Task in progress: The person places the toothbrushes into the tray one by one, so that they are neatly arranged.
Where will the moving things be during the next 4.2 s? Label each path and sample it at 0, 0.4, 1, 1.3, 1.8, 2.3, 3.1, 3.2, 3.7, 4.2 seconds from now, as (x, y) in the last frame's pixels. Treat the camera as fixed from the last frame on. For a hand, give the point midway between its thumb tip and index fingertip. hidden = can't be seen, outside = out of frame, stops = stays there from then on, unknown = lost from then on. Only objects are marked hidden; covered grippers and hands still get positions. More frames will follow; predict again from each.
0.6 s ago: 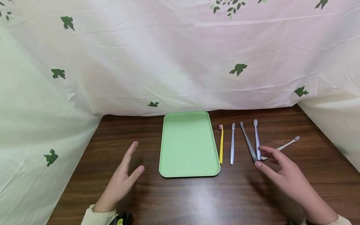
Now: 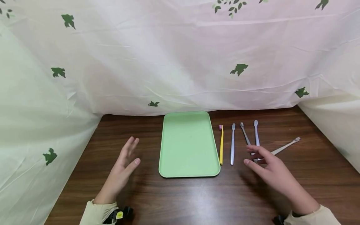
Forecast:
left hand: (137, 148) (140, 144) (151, 143) (157, 145) (164, 149) (165, 153) unknown
right hand: (250, 154) (245, 151) (239, 149) (236, 148) (228, 147) (225, 148) stops

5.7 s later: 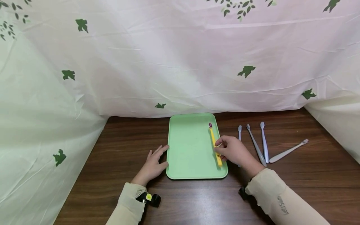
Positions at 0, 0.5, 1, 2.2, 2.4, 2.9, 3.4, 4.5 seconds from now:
yellow toothbrush: (215, 144) (204, 143) (193, 144) (180, 146) (179, 147) (176, 148) (174, 148) (172, 148)
right hand: (218, 149) (207, 148) (195, 148) (182, 151) (181, 152) (178, 153) (175, 153) (172, 151)

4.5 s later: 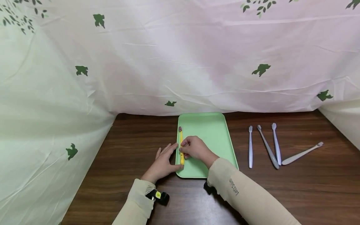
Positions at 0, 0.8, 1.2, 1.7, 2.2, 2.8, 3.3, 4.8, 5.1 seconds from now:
right hand: (182, 150) (183, 152) (183, 151) (185, 149) (189, 149) (195, 152) (203, 156) (219, 146) (223, 143)

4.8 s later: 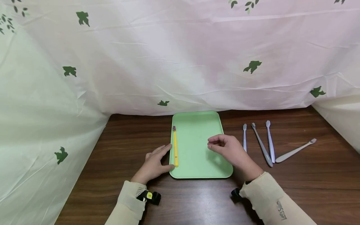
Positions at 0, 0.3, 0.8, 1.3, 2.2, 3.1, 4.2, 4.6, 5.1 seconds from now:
right hand: (212, 145) (216, 142) (226, 136) (234, 135) (243, 133) (245, 135) (246, 138) (246, 141) (246, 143)

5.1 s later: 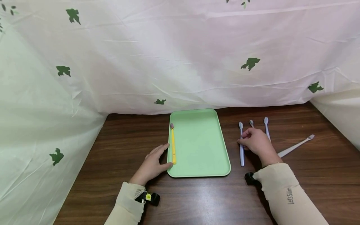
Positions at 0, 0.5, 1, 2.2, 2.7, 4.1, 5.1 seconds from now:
pale blue toothbrush: (241, 144) (241, 143) (239, 141) (226, 143) (219, 143) (191, 142) (180, 142)
right hand: (244, 141) (244, 139) (242, 136) (228, 138) (220, 137) (193, 138) (182, 136)

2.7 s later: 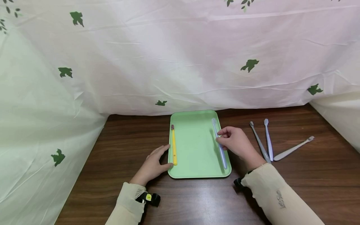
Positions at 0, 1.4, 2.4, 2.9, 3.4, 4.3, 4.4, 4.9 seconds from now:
pale blue toothbrush: (219, 144) (192, 143) (181, 143) stops
right hand: (221, 138) (193, 139) (182, 137) (180, 140) (180, 141) (185, 138) (188, 137) (201, 135)

